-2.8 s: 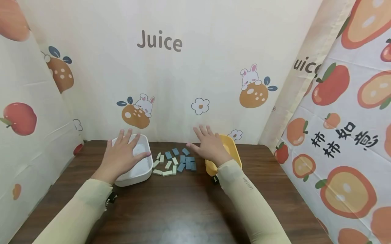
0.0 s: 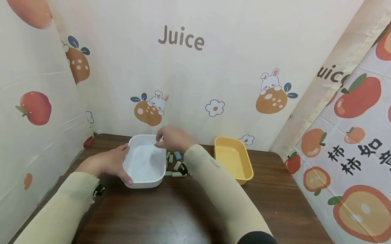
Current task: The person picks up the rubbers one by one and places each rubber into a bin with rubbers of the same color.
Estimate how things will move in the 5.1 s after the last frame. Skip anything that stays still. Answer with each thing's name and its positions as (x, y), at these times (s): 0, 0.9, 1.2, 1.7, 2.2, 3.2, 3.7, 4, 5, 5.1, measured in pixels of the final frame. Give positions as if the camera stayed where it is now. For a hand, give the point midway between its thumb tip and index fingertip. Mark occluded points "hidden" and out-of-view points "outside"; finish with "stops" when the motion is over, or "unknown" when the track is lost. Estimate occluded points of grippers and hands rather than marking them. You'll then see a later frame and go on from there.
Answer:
pale green rubber: (161, 140) hidden hidden (137, 154) stops
right hand: (155, 145) (135, 152) (135, 154) (141, 146) (175, 144) (177, 167) (177, 162) (173, 153) (140, 152) (140, 152)

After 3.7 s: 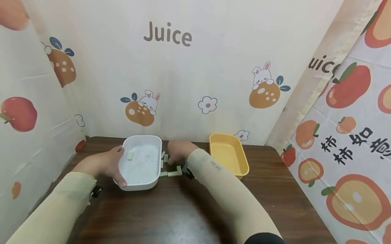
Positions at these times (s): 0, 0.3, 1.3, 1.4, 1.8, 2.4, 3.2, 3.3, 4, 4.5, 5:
right hand: (172, 161) (167, 152) (133, 153) (133, 153) (136, 158) (137, 153) (171, 154) (174, 158) (180, 171) (180, 166) (167, 153)

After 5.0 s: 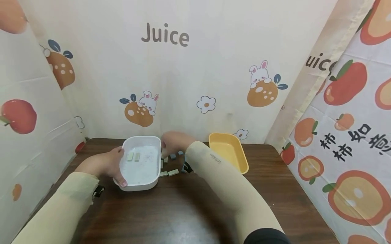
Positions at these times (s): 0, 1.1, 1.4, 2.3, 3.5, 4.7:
right hand: (166, 154) (140, 154) (142, 157) (147, 146) (172, 170) (173, 171)

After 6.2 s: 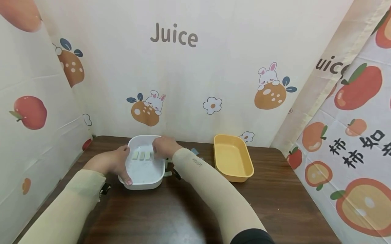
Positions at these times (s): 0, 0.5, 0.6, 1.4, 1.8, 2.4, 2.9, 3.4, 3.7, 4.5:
pale green rubber: (171, 158) (171, 158) (171, 158) (171, 158) (170, 158) (170, 158) (163, 148) (137, 157) hidden hidden
right hand: (155, 155) (154, 157) (153, 156) (170, 149) (170, 160) (171, 161) (162, 151) (136, 159) (134, 163) (136, 166)

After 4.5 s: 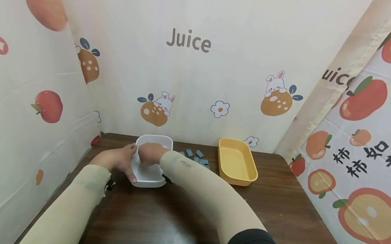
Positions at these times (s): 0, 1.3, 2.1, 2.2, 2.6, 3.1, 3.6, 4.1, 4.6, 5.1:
pale green rubber: hidden hidden hidden hidden hidden (176, 153) (178, 145) (164, 150) (149, 163) (147, 165)
right hand: (143, 164) (162, 151) (175, 155) (174, 156) (174, 159) (176, 158) (178, 150) (162, 151) (147, 165) (146, 168)

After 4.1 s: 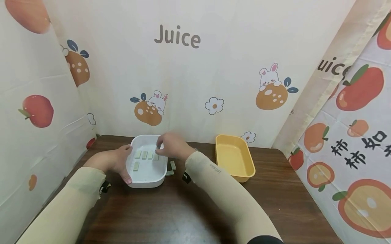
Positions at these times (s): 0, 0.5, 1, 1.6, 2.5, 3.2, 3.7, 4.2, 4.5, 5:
pale green rubber: (158, 150) (144, 163) stops
pale green rubber: (173, 165) (173, 165) (173, 165) (173, 165) (174, 165) (174, 165) (172, 147) (156, 152) (150, 161) (150, 163)
right hand: (156, 151) (142, 166) (141, 169) (152, 153) (173, 168) (173, 169) (171, 149) (155, 154) (149, 161) (148, 166)

